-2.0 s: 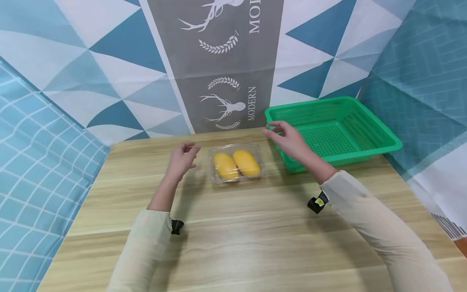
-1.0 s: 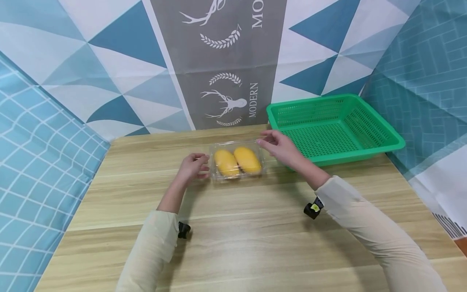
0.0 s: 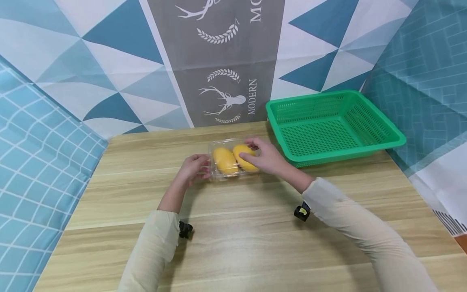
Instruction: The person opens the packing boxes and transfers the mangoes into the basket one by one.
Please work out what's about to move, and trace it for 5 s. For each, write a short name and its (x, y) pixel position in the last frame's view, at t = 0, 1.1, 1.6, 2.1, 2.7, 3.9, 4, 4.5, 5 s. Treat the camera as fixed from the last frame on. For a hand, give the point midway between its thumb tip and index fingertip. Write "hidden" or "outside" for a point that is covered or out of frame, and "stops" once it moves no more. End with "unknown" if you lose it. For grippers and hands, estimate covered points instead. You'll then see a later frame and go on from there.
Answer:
right hand: (237, 149) (212, 169) stops

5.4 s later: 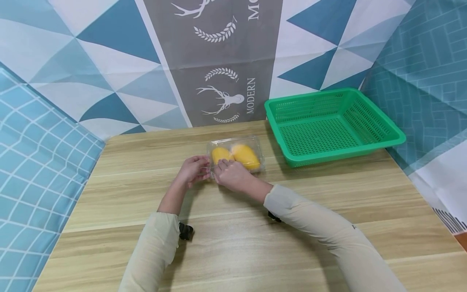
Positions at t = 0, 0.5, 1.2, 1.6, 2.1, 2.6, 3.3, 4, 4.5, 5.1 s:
right hand: (213, 172) (212, 172) (232, 168) (241, 166) (245, 165) (244, 163) (245, 164) stops

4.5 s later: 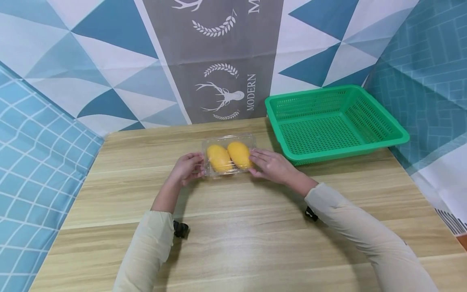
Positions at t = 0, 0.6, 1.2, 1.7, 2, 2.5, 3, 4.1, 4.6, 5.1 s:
clear plastic clamshell box: (229, 156) (229, 156) (229, 155) (229, 154) (229, 152) (229, 149) (229, 147) stops
left hand: (198, 157) (197, 156) (193, 149) (192, 145) (193, 137) (192, 130) (191, 127) (195, 130) (196, 132) (197, 134)
right hand: (245, 164) (248, 164) (250, 154) (251, 139) (250, 128) (249, 120) (249, 118) (249, 122) stops

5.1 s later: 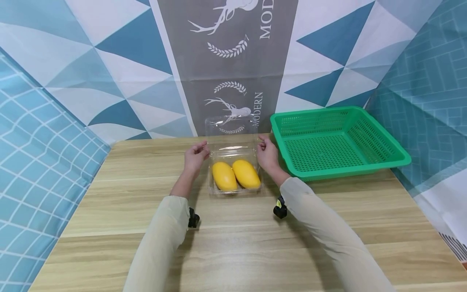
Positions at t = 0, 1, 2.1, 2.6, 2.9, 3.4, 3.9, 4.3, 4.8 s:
left hand: (203, 147) (203, 150) (203, 152) (203, 154) (202, 156) (202, 160) (202, 163) (203, 164) (204, 166)
right hand: (255, 140) (254, 144) (255, 147) (255, 147) (255, 149) (254, 151) (254, 151) (252, 152) (252, 155)

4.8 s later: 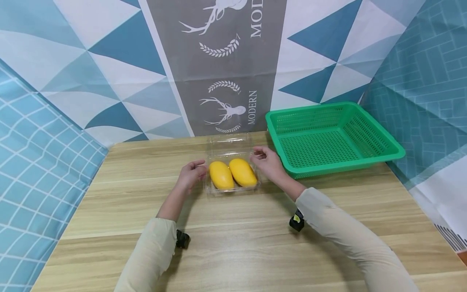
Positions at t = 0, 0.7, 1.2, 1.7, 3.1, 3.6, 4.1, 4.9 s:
right hand: (248, 153) (240, 157) (236, 159) (233, 162) (230, 168) stops

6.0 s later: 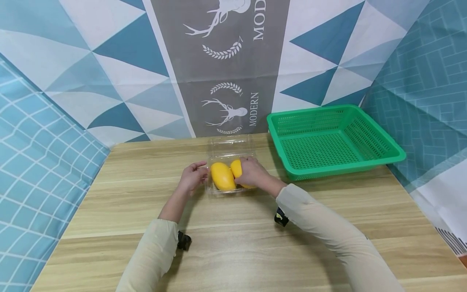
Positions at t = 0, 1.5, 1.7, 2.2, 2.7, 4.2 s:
yellow mango: (244, 174) (243, 171) (242, 171) (241, 169) (240, 167) (242, 163)
right hand: (234, 170) (234, 169) (234, 169) (234, 167) (232, 164) (234, 159)

